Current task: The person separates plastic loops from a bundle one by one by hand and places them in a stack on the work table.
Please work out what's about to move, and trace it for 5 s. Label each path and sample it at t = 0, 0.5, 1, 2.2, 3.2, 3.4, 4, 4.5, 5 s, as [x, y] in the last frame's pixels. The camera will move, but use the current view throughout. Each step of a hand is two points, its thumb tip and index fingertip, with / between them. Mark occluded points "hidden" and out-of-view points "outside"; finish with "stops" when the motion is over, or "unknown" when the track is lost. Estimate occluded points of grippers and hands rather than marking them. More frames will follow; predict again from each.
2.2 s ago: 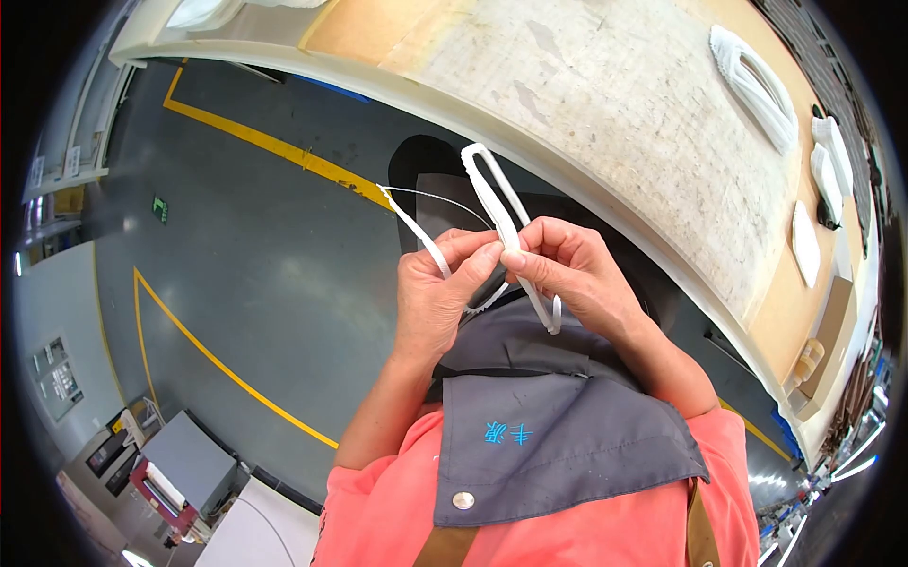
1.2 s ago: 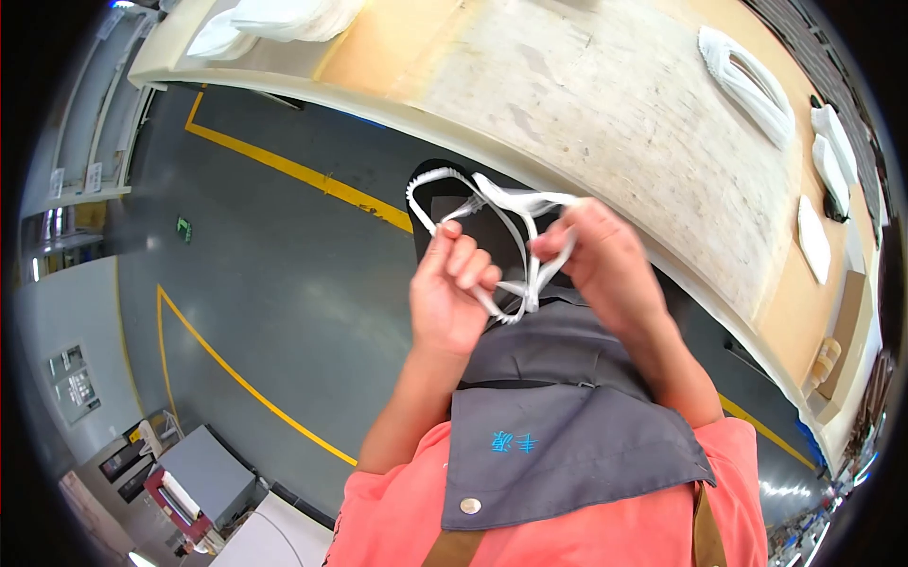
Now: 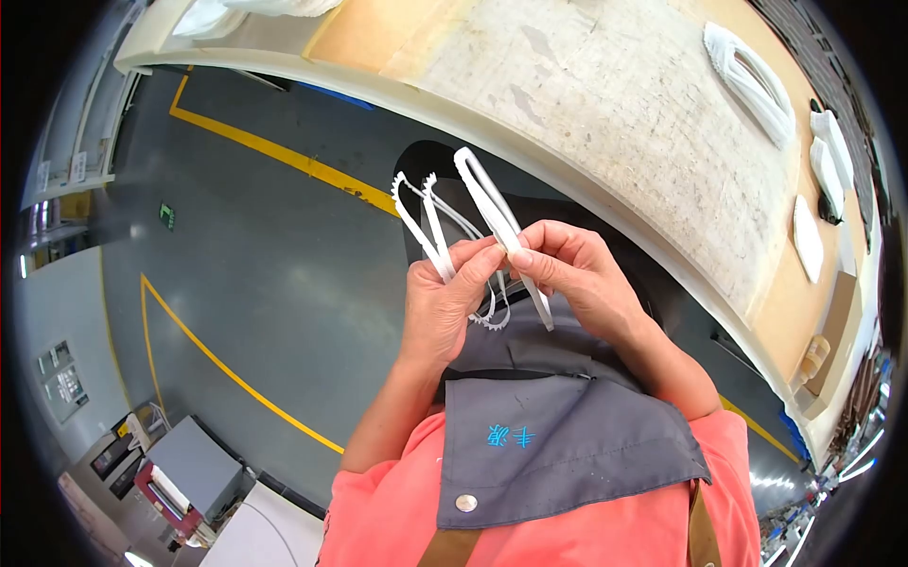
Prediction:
bunch of white plastic loops: [501, 227] [530, 193] [536, 201] [521, 239] [536, 251] [537, 252] [535, 226] [590, 195] [523, 224]
bunch of white plastic loops: [443, 248] [427, 243] [461, 226] [461, 249] [464, 248] [455, 238] [464, 237] [428, 262] [415, 241]
left hand: [489, 254]/[498, 242] [467, 241]/[474, 239] [464, 228]/[486, 235] [512, 256]/[520, 246] [510, 270]/[518, 265] [516, 266]/[521, 260] [519, 247]/[525, 237] [368, 220]/[376, 219] [439, 238]/[461, 230]
right hand: [519, 253]/[515, 264] [550, 225]/[549, 227] [557, 239]/[545, 246] [544, 266]/[538, 271] [542, 280]/[535, 285] [541, 278]/[538, 285] [543, 256]/[540, 259] [711, 188]/[702, 192] [571, 249]/[560, 247]

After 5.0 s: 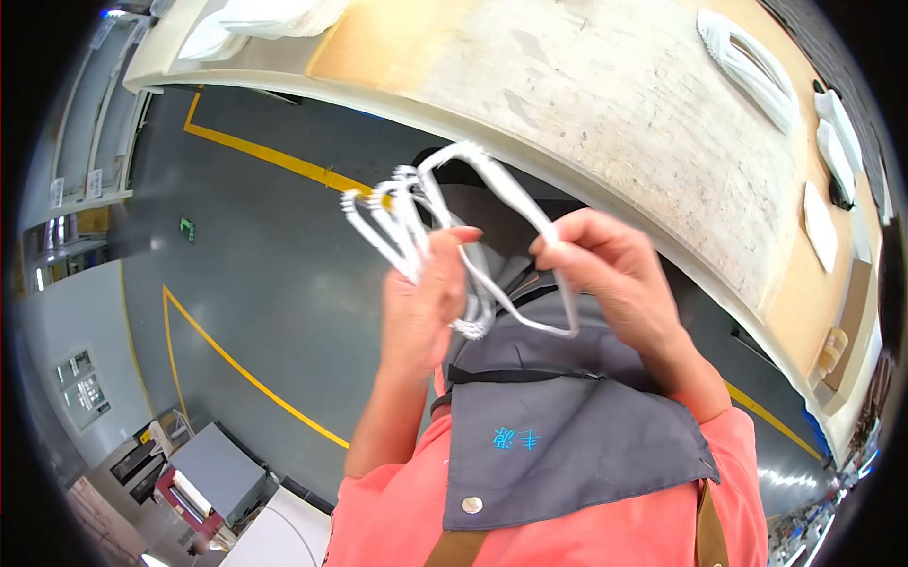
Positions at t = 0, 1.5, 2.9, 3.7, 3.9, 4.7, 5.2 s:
bunch of white plastic loops: [514, 227] [546, 213] [618, 220] [551, 246] [547, 238] [691, 241] [548, 214]
bunch of white plastic loops: [414, 248] [452, 248] [479, 214] [492, 254] [497, 250] [393, 253] [461, 249]
left hand: [437, 244]/[459, 236] [485, 244]/[488, 230] [527, 241]/[540, 227] [542, 271]/[548, 261] [532, 258]/[549, 255] [366, 223]/[381, 223] [469, 231]/[495, 226]
right hand: [561, 249]/[552, 248] [571, 243]/[566, 250] [641, 253]/[628, 254] [565, 280]/[562, 285] [561, 279]/[567, 280] [725, 226]/[715, 216] [558, 241]/[552, 242]

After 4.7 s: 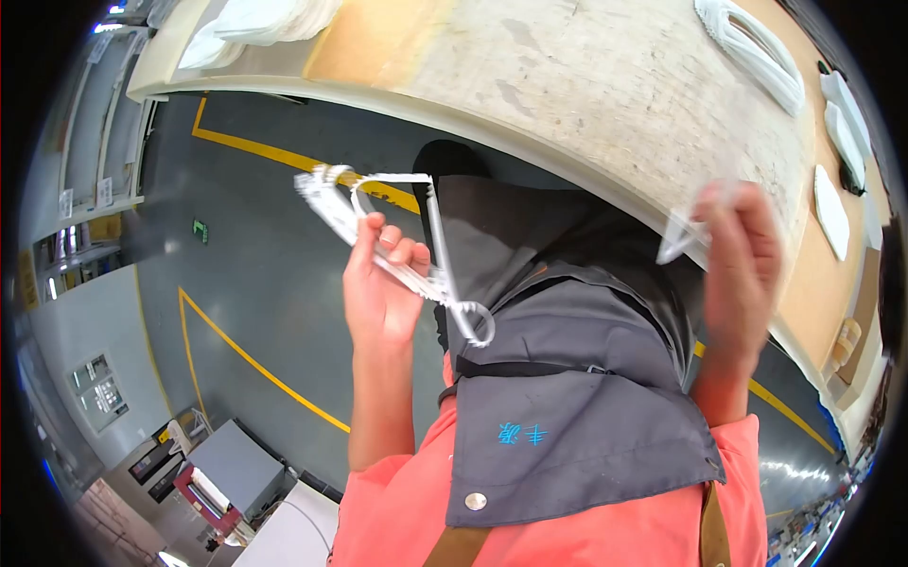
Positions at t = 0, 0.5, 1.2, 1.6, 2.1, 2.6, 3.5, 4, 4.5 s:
bunch of white plastic loops: [688, 227] [540, 203] [533, 234] [537, 238] [541, 205] [528, 212] [505, 218] stops
bunch of white plastic loops: [390, 248] [456, 242] [472, 236] [473, 237] [463, 235] [468, 229] [451, 242] stops
left hand: [363, 220]/[377, 219] [462, 223]/[490, 218] [510, 251]/[522, 240] [516, 253]/[526, 243] [495, 239]/[497, 235] [494, 228]/[512, 224] [463, 229]/[489, 230] [494, 252]/[505, 235] [502, 248]/[509, 238]
right hand: [723, 210]/[713, 200] [550, 230]/[546, 232] [537, 254]/[536, 264] [540, 258]/[538, 268] [559, 235]/[563, 237] [542, 237]/[537, 241] [534, 241]/[529, 242] [522, 253]/[516, 257] [529, 251]/[527, 256]

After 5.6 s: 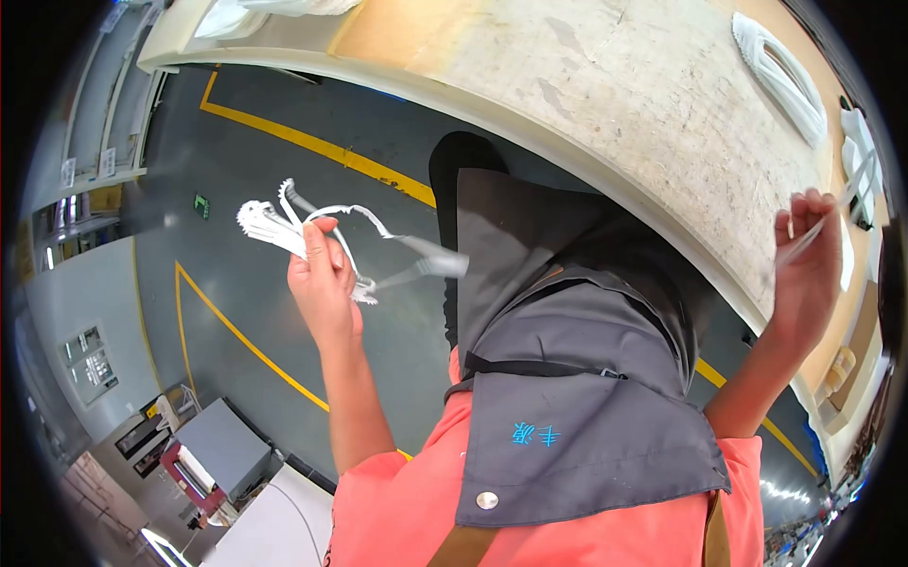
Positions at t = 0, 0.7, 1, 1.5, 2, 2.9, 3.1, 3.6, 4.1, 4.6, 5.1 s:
bunch of white plastic loops: [830, 213] [552, 230] [551, 232] [612, 188] [823, 241] [558, 237] [569, 236] [560, 224] [580, 205] [654, 217] [658, 207]
bunch of white plastic loops: [301, 241] [486, 234] [482, 240] [464, 247] [344, 245] [480, 244] [498, 231] [491, 231] [484, 255] [437, 253] [372, 217]
left hand: [309, 226]/[336, 227] [530, 251]/[539, 238] [531, 251]/[541, 239] [448, 211]/[463, 210] [330, 224]/[349, 219] [491, 232]/[512, 228] [534, 250]/[545, 239] [541, 251]/[549, 240] [474, 218]/[495, 220] [371, 217]/[386, 211] [406, 222]/[421, 212]
right hand: [824, 211]/[813, 194] [560, 257]/[553, 263] [559, 258]/[553, 268] [677, 189]/[661, 193] [849, 231]/[849, 228] [576, 248]/[569, 253] [571, 252]/[561, 262] [566, 258]/[562, 266] [632, 212]/[611, 221] [750, 189]/[743, 175] [696, 221]/[676, 202]

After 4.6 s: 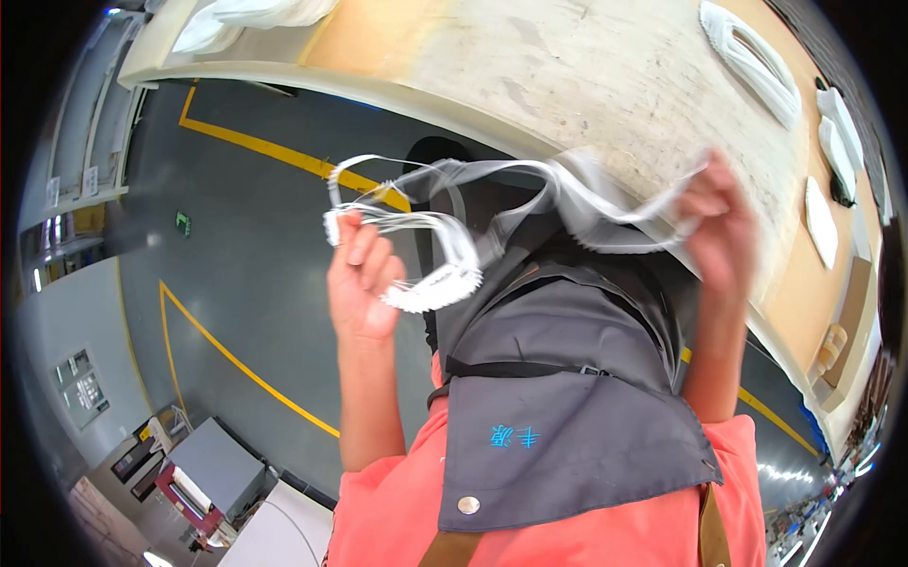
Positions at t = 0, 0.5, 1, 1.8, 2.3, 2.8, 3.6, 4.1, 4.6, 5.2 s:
bunch of white plastic loops: [624, 206] [624, 191] [576, 195] [528, 237] [544, 189] [664, 187] [519, 228] [546, 222] [770, 198] [523, 199]
bunch of white plastic loops: [409, 255] [342, 223] [379, 241] [452, 231] [436, 245] [373, 247] [461, 238] [460, 244] [299, 247] [443, 239]
left hand: [343, 222]/[356, 216] [375, 225]/[391, 215] [370, 222]/[398, 214] [504, 246]/[512, 230] [437, 223]/[454, 219] [309, 236]/[316, 230] [482, 220]/[516, 215] [455, 218]/[482, 217] [322, 227]/[344, 218] [461, 223]/[493, 220]
right hand: [721, 171]/[713, 157] [664, 203]/[642, 185] [589, 220]/[577, 217] [534, 246]/[527, 256] [590, 194]/[570, 207] [780, 178]/[772, 158] [534, 246]/[525, 244] [565, 213]/[551, 221] [797, 187]/[787, 172] [540, 245]/[532, 245]

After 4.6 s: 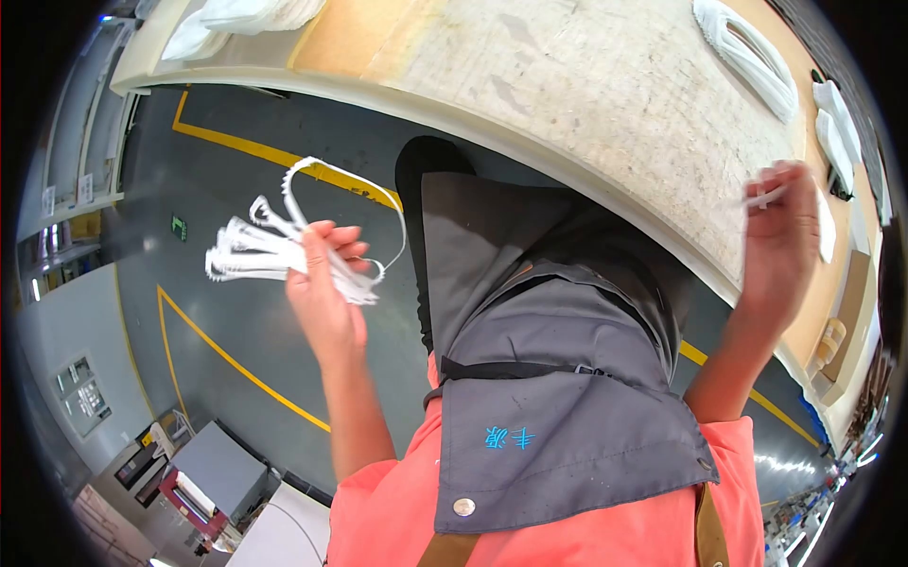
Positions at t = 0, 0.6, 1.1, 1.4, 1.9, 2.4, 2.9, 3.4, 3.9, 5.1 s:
bunch of white plastic loops: [766, 196] [510, 201] [778, 238] [798, 262] [824, 286] [834, 292] [836, 283] [837, 267] [820, 243] [782, 270]
bunch of white plastic loops: [291, 252] [433, 241] [371, 184] [385, 142] [555, 20] [741, 17] [817, 67] [759, 68] stops
left hand: [311, 234]/[333, 223] [449, 227]/[481, 223] [393, 173]/[414, 182] [440, 160]/[419, 161] [630, 30]/outside [782, 25]/[760, 5] unknown
right hand: [794, 184]/[784, 168] [528, 248]/[521, 248] [815, 233]/[808, 217] [815, 279]/[810, 269] [828, 303]/[825, 299] [835, 307]/[833, 304] [837, 300]/[832, 296] [836, 281]/[832, 277] [815, 249]/[812, 239] [808, 316]/[804, 316]

